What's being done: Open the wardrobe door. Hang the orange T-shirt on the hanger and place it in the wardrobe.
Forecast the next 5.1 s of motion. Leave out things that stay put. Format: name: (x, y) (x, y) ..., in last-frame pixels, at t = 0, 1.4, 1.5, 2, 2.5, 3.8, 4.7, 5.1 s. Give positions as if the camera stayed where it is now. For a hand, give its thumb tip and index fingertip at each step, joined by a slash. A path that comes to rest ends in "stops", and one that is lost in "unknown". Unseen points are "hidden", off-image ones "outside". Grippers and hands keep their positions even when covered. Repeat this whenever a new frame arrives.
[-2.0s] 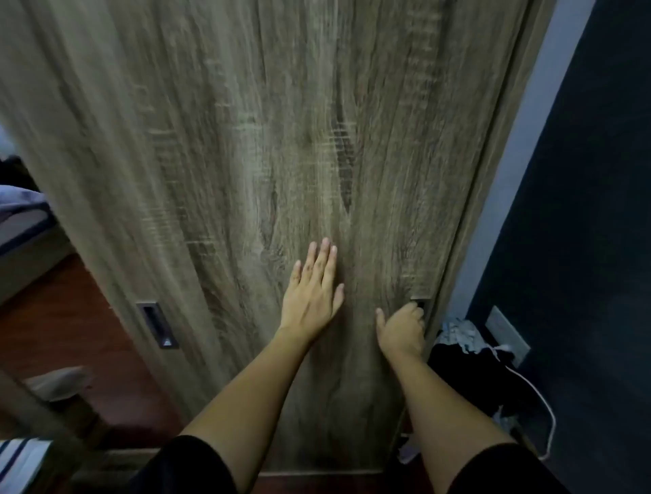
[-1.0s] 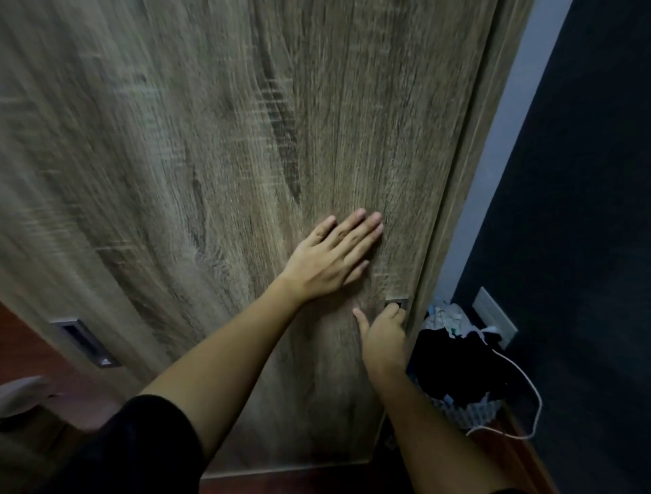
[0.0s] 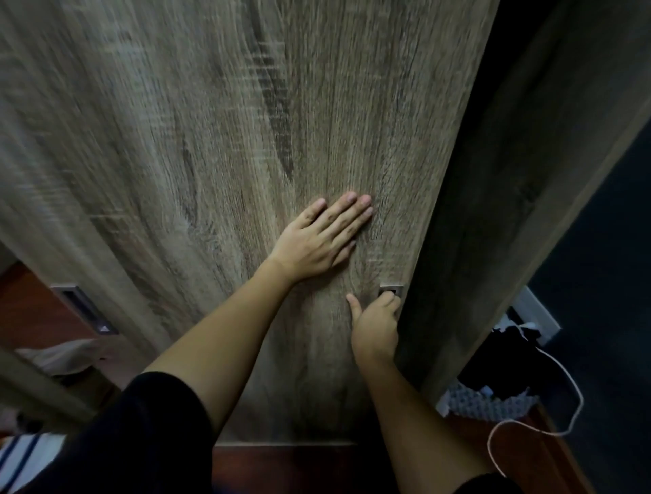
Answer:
wooden sliding wardrobe door: (229, 138) outside outside outside outside outside stops
left hand: (354, 238)/(369, 203) (125, 234)/(110, 202) (123, 234)/(107, 201) (99, 234)/(82, 202) (72, 233)/(51, 201) outside outside outside
right hand: (351, 294)/(382, 298) (150, 295)/(182, 307) (148, 295)/(180, 306) (133, 296)/(166, 305) (116, 306)/(143, 309) outside outside outside

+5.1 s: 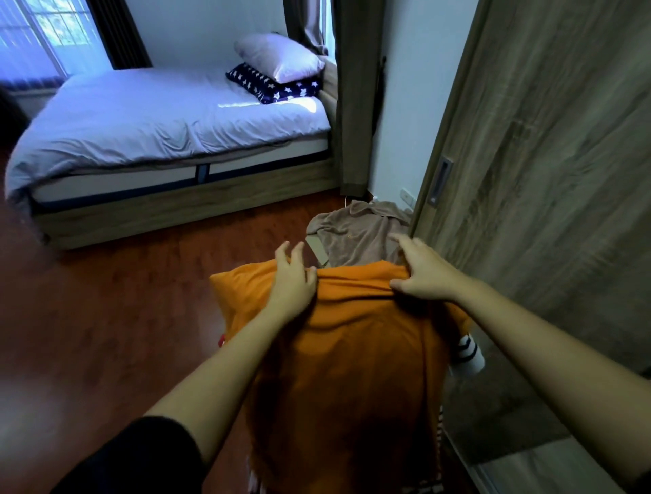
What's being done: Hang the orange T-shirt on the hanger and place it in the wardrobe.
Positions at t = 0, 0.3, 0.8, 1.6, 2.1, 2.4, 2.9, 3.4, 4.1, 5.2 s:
orange T-shirt: (346, 367) (344, 369) (346, 391) outside hidden hidden hidden hidden hidden outside
left hand: (315, 270)/(307, 247) (300, 268)/(300, 264) (313, 285)/(297, 263) (501, 174)/(540, 163) outside unknown
right hand: (389, 284)/(384, 246) (398, 272)/(400, 253) (396, 291)/(400, 282) outside unknown

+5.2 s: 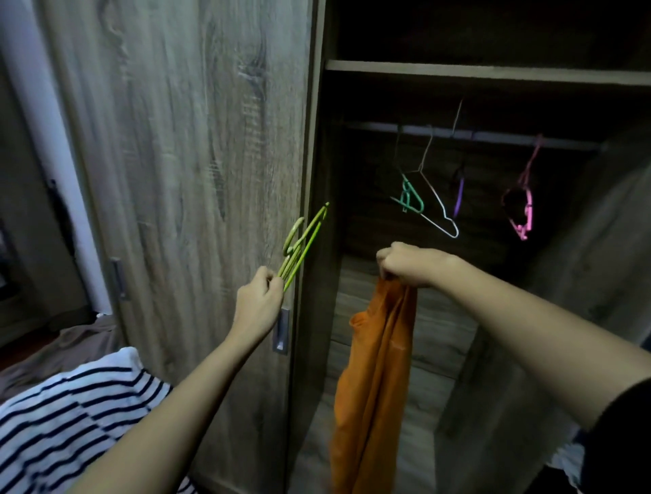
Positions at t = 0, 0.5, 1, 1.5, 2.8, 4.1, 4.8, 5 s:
orange T-shirt: (374, 392) (384, 378) (389, 358) (394, 345) (350, 364) (354, 384) (340, 351) (348, 350)
lime green plastic hanger: (293, 263) (279, 302) (349, 283) (343, 225) (397, 243) (377, 239) (340, 213) (350, 217)
left hand: (278, 275)/(276, 290) (267, 300)/(271, 312) (340, 276)/(332, 297) (353, 287)/(334, 268) (315, 256)/(311, 232) (322, 233)/(320, 233) (294, 219)/(303, 216) (307, 224)/(316, 218)
right hand: (396, 269)/(381, 273) (422, 281)/(389, 259) (361, 258)/(333, 235) (374, 204)/(378, 201) (433, 241)/(423, 241) (431, 245)/(424, 248) (458, 265)/(457, 264) (449, 247)/(441, 240)

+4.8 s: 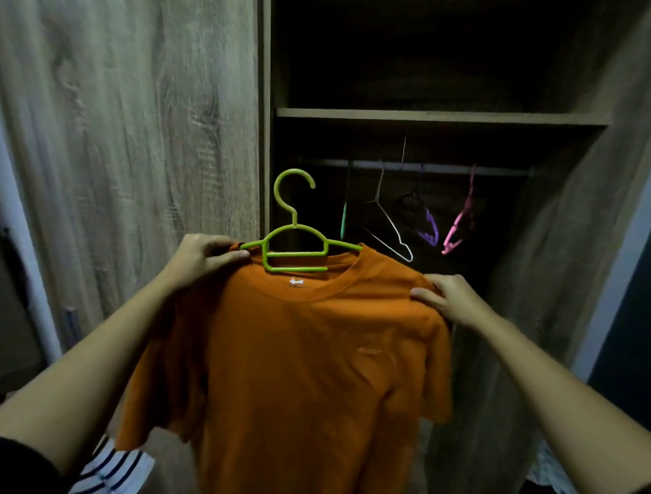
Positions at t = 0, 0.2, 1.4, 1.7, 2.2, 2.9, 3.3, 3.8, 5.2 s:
orange T-shirt: (300, 387) (309, 385) (310, 387) (314, 385) (328, 385) (271, 388) (302, 401) (316, 297) (327, 296)
lime green plastic hanger: (295, 247) (305, 251) (316, 254) (323, 251) (335, 264) (303, 252) (288, 242) (313, 214) (320, 192)
left hand: (248, 257)/(255, 254) (260, 262)/(268, 255) (277, 257)/(282, 244) (279, 255)/(284, 244) (268, 278)/(263, 286) (215, 293)/(203, 308) (267, 348)/(260, 281) (320, 290)/(311, 247) (328, 225)/(319, 208)
right hand: (409, 289)/(409, 288) (399, 273)/(392, 266) (389, 265)/(376, 265) (376, 251)/(369, 257) (347, 247)/(345, 258) (283, 239)/(280, 265) (280, 255)/(287, 264) (311, 237)/(313, 233) (311, 200)/(316, 203)

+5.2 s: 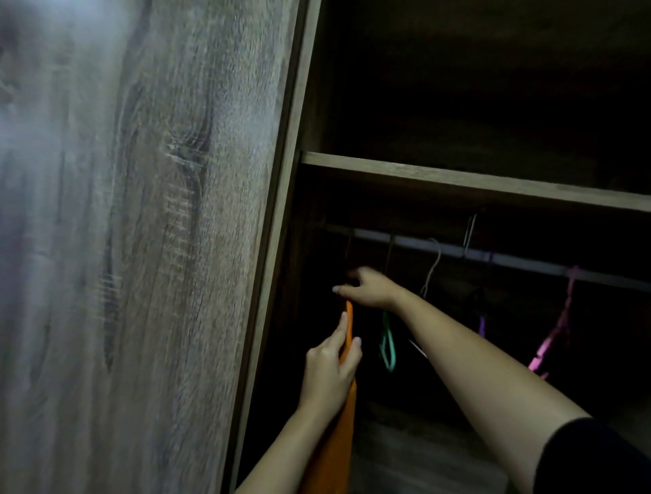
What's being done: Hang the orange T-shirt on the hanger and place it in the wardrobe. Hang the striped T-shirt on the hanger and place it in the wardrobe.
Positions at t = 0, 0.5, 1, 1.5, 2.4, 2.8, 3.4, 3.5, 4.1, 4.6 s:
orange T-shirt: (336, 438) (346, 453) (279, 484) stops
left hand: (359, 339)/(345, 307) (361, 356)/(343, 321) (199, 486)/(215, 444) unknown
right hand: (332, 288)/(338, 291) (343, 297)/(341, 289) (279, 372)/(278, 363) outside outside outside outside outside outside outside

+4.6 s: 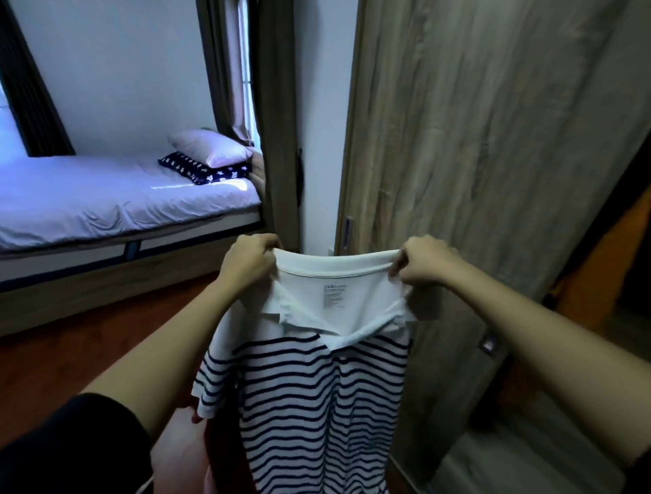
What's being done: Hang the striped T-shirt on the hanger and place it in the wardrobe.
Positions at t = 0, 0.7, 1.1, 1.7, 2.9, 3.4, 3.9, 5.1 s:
black and white striped T-shirt: (320, 382) (612, 383) outside outside outside outside outside outside
mint green plastic hanger: outside outside outside outside outside outside (633, 336) (645, 303)
left hand: (273, 254)/(284, 255) (582, 185)/(509, 194) outside outside outside outside (637, 315)/(615, 332) (650, 278)/(648, 297)
right hand: (403, 273)/(399, 273) outside outside outside outside outside outside outside

